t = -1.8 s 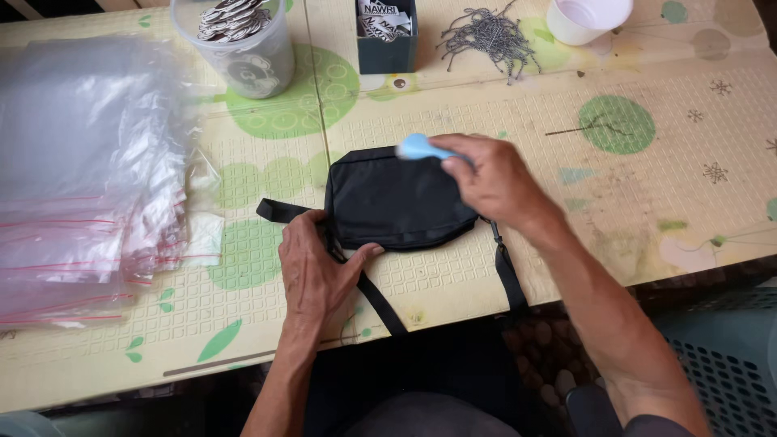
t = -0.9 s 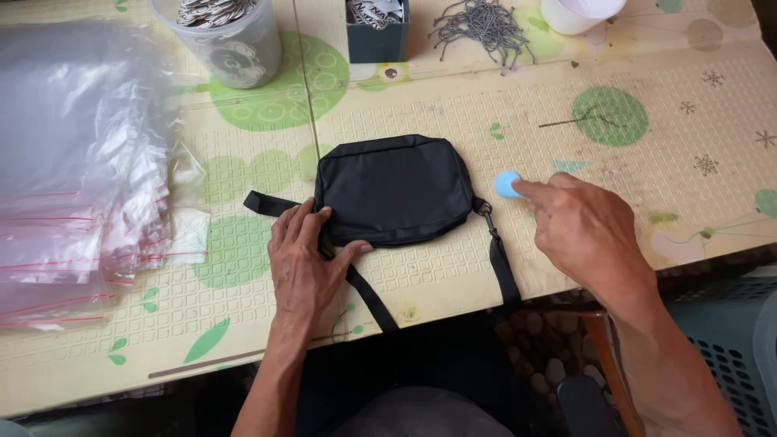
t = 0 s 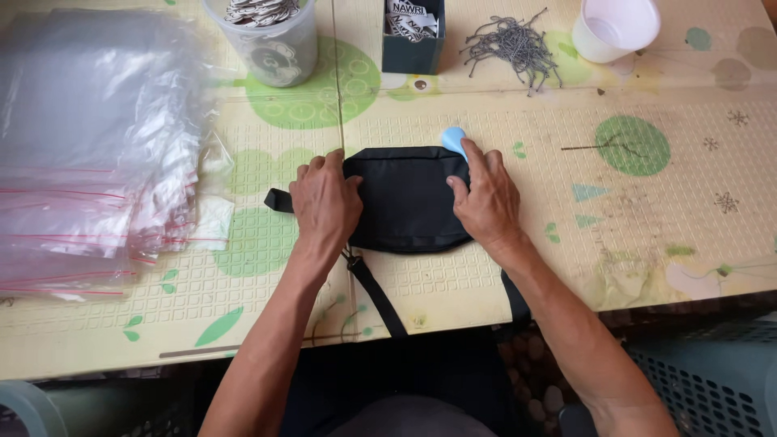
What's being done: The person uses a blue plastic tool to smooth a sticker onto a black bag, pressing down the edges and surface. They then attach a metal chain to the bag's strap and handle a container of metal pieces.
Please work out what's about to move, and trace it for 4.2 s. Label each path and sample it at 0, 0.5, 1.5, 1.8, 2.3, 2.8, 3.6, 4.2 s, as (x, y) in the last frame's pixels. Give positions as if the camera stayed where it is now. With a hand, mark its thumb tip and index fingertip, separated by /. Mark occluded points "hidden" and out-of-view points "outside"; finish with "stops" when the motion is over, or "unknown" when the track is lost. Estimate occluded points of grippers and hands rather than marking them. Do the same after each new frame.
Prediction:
light blue plastic brush: (461, 147) (461, 147) (459, 113) (550, 145) (509, 147) (457, 159) (479, 178) (492, 197)
left hand: (357, 182)/(342, 158) (396, 198)/(382, 180) (413, 214)/(382, 185) (360, 185)/(340, 176) (462, 151)/(452, 163) (446, 175)/(422, 164) (441, 174)/(424, 162) (445, 167)/(442, 164)
right hand: (450, 181)/(464, 141) (450, 181)/(464, 141) (468, 125)/(456, 102) (559, 161)/(548, 139) (520, 156)/(506, 138) (468, 165)/(451, 150) (495, 185)/(474, 173) (511, 209)/(490, 199)

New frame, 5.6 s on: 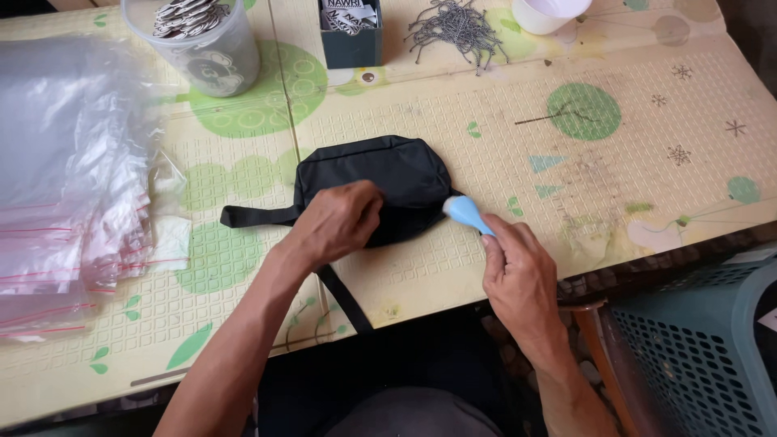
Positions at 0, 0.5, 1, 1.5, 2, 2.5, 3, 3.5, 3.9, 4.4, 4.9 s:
black bag with strap and white printed patch: (374, 191) (373, 194) (372, 191) (369, 191) (370, 190) (370, 190) (373, 191) (369, 193) (368, 193) (360, 196) (357, 195)
light blue plastic brush: (480, 223) (386, 253) (441, 214) (335, 247) (376, 244) (424, 224) (442, 263) (499, 223) (471, 209) (327, 169) (336, 158)
left hand: (384, 208)/(376, 208) (371, 179)/(357, 193) (366, 181)/(366, 194) (364, 181)/(364, 193) (332, 136)/(370, 182) (349, 146)/(378, 181) (368, 157)/(381, 183) (449, 211)/(449, 205) (432, 237)/(424, 205) (311, 247)/(303, 234) (288, 199)/(271, 181)
right hand: (487, 235)/(481, 214) (396, 270)/(393, 246) (448, 231)/(442, 206) (346, 264)/(335, 240) (392, 266)/(378, 237) (439, 242)/(423, 219) (452, 266)/(431, 251) (511, 241)/(501, 220) (480, 226)/(473, 197) (335, 181)/(322, 160) (341, 167)/(333, 148)

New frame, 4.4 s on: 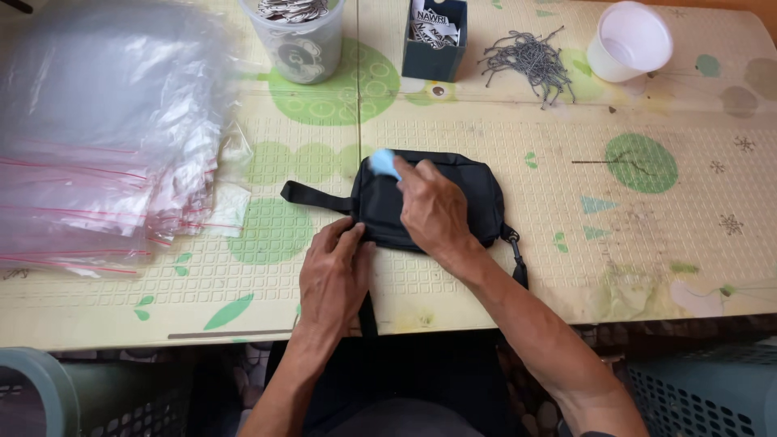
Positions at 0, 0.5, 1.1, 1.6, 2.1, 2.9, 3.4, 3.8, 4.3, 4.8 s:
black bag with strap and white printed patch: (427, 202) (429, 200) (425, 201) (424, 199) (423, 200) (422, 202) (425, 202) (428, 202) (537, 148) (444, 195)
light blue plastic brush: (395, 170) (402, 162) (388, 207) (382, 198) (374, 176) (368, 218) (508, 176) (563, 197) (572, 198) (550, 194)
left hand: (368, 240)/(362, 227) (359, 191)/(348, 171) (437, 251)/(412, 222) (440, 256)/(415, 221) (438, 252)/(412, 220) (438, 257)/(414, 231) (400, 221)/(343, 184) (511, 259)/(516, 219) (547, 184)/(559, 163) (359, 214)/(354, 200)
right hand: (400, 183)/(392, 160) (406, 171)/(402, 151) (402, 212)/(385, 198) (392, 195)/(375, 191) (387, 188)/(378, 177) (379, 215)/(361, 215) (521, 190)/(508, 173) (567, 211)/(564, 199) (576, 214)/(560, 212) (551, 195)/(544, 199)

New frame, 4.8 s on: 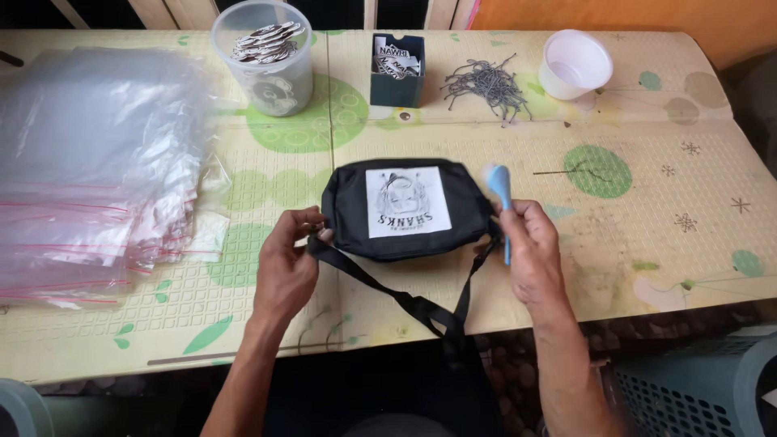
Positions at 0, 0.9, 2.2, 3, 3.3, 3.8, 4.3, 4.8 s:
black bag with strap and white printed patch: (407, 209) (384, 220) (376, 220) (381, 219) stops
light blue plastic brush: (505, 203) (344, 185) (332, 222) (349, 217) (325, 234) (334, 210) (287, 251) (286, 263)
left hand: (327, 231)/(323, 218) (323, 258)/(307, 262) (301, 246)/(300, 240) (309, 221)/(313, 211) (292, 225)/(314, 214) (287, 224)/(310, 209) (280, 233)/(311, 211) (287, 230)/(312, 207)
right hand: (506, 204)/(500, 208) (350, 188)/(347, 183) (344, 229)/(329, 216) (357, 223)/(343, 209) (338, 237)/(327, 234) (328, 249)/(351, 223) (320, 241)/(309, 244) (311, 241)/(308, 247)

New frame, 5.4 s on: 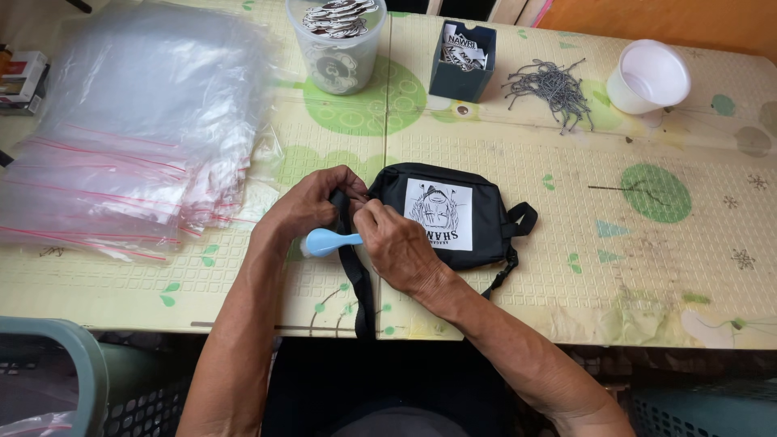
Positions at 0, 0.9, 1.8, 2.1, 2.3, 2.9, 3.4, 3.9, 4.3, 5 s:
light blue plastic brush: (340, 240) (374, 230) (405, 195) (405, 196) (405, 197) (387, 228) (385, 208) (385, 222) (391, 208) (363, 252)
left hand: (333, 216)/(364, 196) (363, 210)/(367, 197) (326, 259)/(347, 239) (337, 219)/(332, 231) (363, 216)/(354, 222) (369, 238)/(352, 219) (367, 243)/(349, 219) (368, 244)/(351, 221) (366, 247)/(351, 221) (334, 250)/(350, 246)
right hand: (371, 224)/(366, 228) (387, 232)/(378, 234) (416, 205)/(408, 192) (416, 203)/(408, 192) (414, 204)/(406, 192) (404, 233)/(388, 230) (402, 218)/(387, 210) (402, 229)/(390, 224) (409, 221)/(397, 206) (377, 262)/(360, 248)

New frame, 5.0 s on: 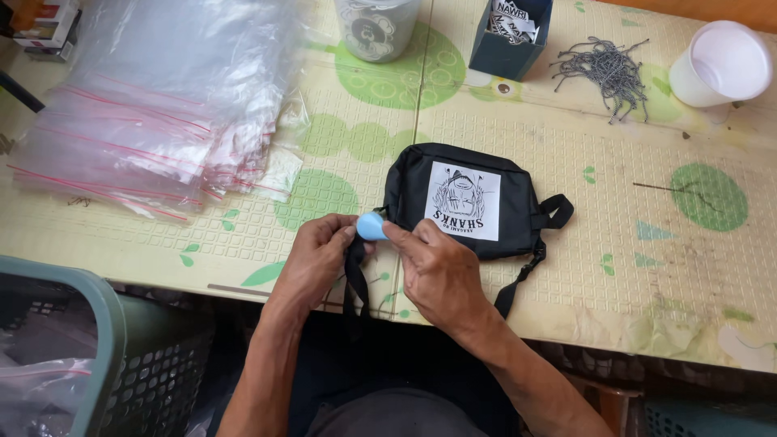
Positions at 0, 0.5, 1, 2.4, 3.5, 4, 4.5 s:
light blue plastic brush: (384, 232) (383, 222) (431, 205) (411, 244) (415, 204) (606, 267) (549, 273)
left hand: (354, 227)/(370, 224) (363, 232)/(376, 232) (352, 217)/(356, 213) (378, 245)/(360, 221) (348, 230)/(360, 221) (474, 255)/(474, 231) (487, 235)/(480, 242)
right hand: (398, 244)/(381, 228) (400, 235)/(385, 224) (444, 214)/(433, 195) (431, 257)/(413, 250) (427, 224)/(415, 205) (609, 280)/(613, 257) (542, 290)/(560, 263)

